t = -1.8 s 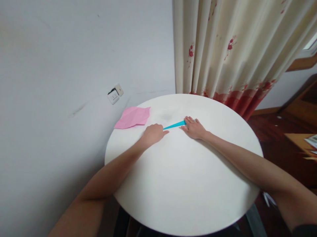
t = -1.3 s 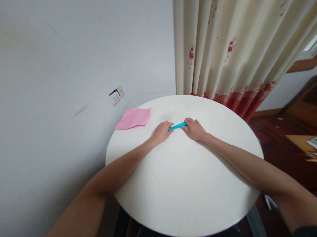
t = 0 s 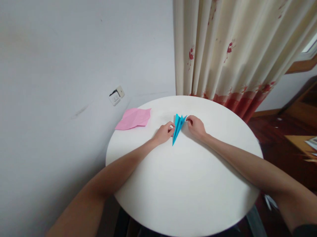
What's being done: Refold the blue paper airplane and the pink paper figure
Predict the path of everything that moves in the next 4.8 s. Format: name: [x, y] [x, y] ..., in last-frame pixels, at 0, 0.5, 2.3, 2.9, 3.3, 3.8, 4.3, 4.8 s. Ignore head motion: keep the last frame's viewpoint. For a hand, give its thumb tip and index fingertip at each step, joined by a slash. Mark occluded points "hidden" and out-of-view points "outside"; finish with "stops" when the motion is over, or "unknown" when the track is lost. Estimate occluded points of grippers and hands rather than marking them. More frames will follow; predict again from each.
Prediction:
blue paper airplane: [178, 126] [181, 124] [215, 105] [214, 105] [213, 105] [212, 104] [213, 107] [213, 107]
right hand: [189, 122]/[185, 121] [181, 141]/[183, 142] [221, 114]/[222, 113] [220, 114]/[221, 114] [219, 114]/[219, 113] [214, 109]/[212, 108] [181, 129]/[179, 123] [181, 130]/[179, 125]

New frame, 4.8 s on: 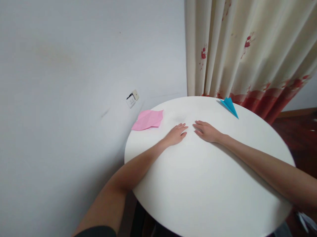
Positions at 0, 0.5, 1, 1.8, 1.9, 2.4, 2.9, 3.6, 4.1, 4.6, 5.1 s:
pink paper sheet: [149, 120] [149, 120] [148, 120] [185, 122] [191, 123] [190, 126] [192, 132] stops
left hand: [186, 133]/[188, 127] [174, 126]/[175, 120] [158, 126]/[160, 118] [190, 142]/[197, 136] [192, 144]/[198, 137] [186, 131]/[182, 120] [190, 138]/[188, 124] [188, 136]/[188, 125] [187, 133]/[189, 129] [186, 131]/[188, 131] [184, 127]/[185, 128]
right hand: [196, 131]/[192, 126] [196, 131]/[193, 126] [196, 131]/[193, 126] [209, 116]/[205, 113] [211, 115]/[206, 112] [200, 128]/[197, 126] [195, 134]/[192, 123] [195, 136]/[193, 125] [196, 131]/[194, 129] [197, 130]/[195, 131] [199, 128]/[197, 128]

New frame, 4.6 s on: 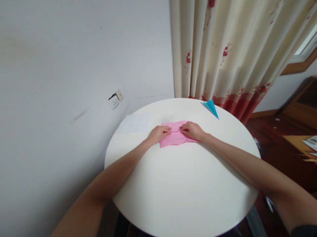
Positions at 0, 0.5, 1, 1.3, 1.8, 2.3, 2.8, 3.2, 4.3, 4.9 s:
left hand: [171, 133]/[173, 133] [169, 129]/[171, 130] [165, 122]/[167, 124] [162, 122]/[163, 120] [177, 138]/[178, 129] [176, 137]/[178, 128] [176, 136]/[178, 127] [177, 136]/[178, 128] [163, 126]/[164, 121] [177, 136]/[178, 128]
right hand: [181, 131]/[180, 132] [183, 130]/[182, 130] [188, 122]/[185, 123] [187, 120]/[185, 119] [182, 128]/[180, 123] [177, 135]/[176, 127] [177, 135]/[176, 127] unknown

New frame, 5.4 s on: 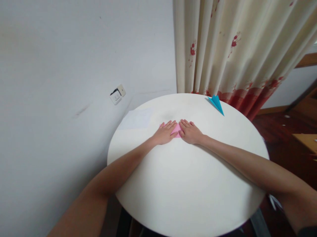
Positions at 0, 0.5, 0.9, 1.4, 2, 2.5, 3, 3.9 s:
left hand: [178, 132]/[177, 123] [177, 131]/[178, 123] [178, 133]/[179, 124] [171, 128]/[171, 122] [177, 133]/[181, 127] [177, 132]/[175, 122] [179, 133]/[181, 125] [181, 135]/[183, 127]
right hand: [180, 131]/[180, 122] [182, 128]/[182, 119] [180, 130]/[179, 123] [184, 128]/[183, 121] [186, 125]/[187, 120] [186, 125]/[183, 119] [182, 133]/[180, 129] [185, 127]/[184, 121]

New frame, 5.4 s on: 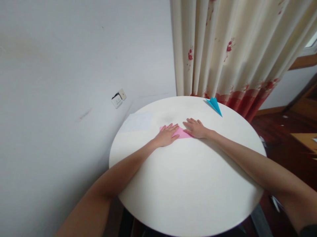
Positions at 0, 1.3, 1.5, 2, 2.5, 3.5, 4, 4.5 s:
pink paper sheet: [179, 133] [179, 133] [179, 133] [179, 132] [180, 135] [180, 126] [182, 130] [181, 136]
right hand: [184, 130]/[184, 123] [182, 131]/[181, 124] [183, 132]/[181, 125] [183, 132]/[180, 126] [186, 133]/[182, 127] [184, 120]/[187, 123] [184, 120]/[186, 122] [179, 130]/[179, 125]

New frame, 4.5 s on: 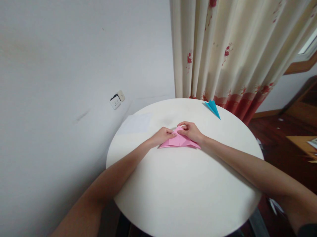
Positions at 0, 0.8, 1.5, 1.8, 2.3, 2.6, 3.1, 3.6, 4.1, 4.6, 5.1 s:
pink paper sheet: [179, 139] [177, 135] [176, 133] [175, 133] [173, 134] [173, 134] [173, 134] [174, 134] [177, 133] [175, 135] [174, 134]
left hand: [178, 135]/[174, 140] [174, 135]/[178, 130] [176, 136]/[177, 128] [172, 134]/[175, 128] [172, 131]/[174, 126] [172, 132]/[173, 125] [165, 147]/[170, 129] [173, 136]/[175, 128] [173, 136]/[175, 128] [174, 137]/[177, 130] [175, 142]/[175, 128]
right hand: [177, 132]/[178, 128] [180, 133]/[178, 129] [179, 136]/[177, 128] [178, 136]/[176, 128] [174, 141]/[173, 131] [175, 139]/[173, 131] [175, 139]/[173, 131] [174, 138]/[174, 129] [186, 129]/[185, 124] [179, 133]/[174, 129] [180, 134]/[175, 130]

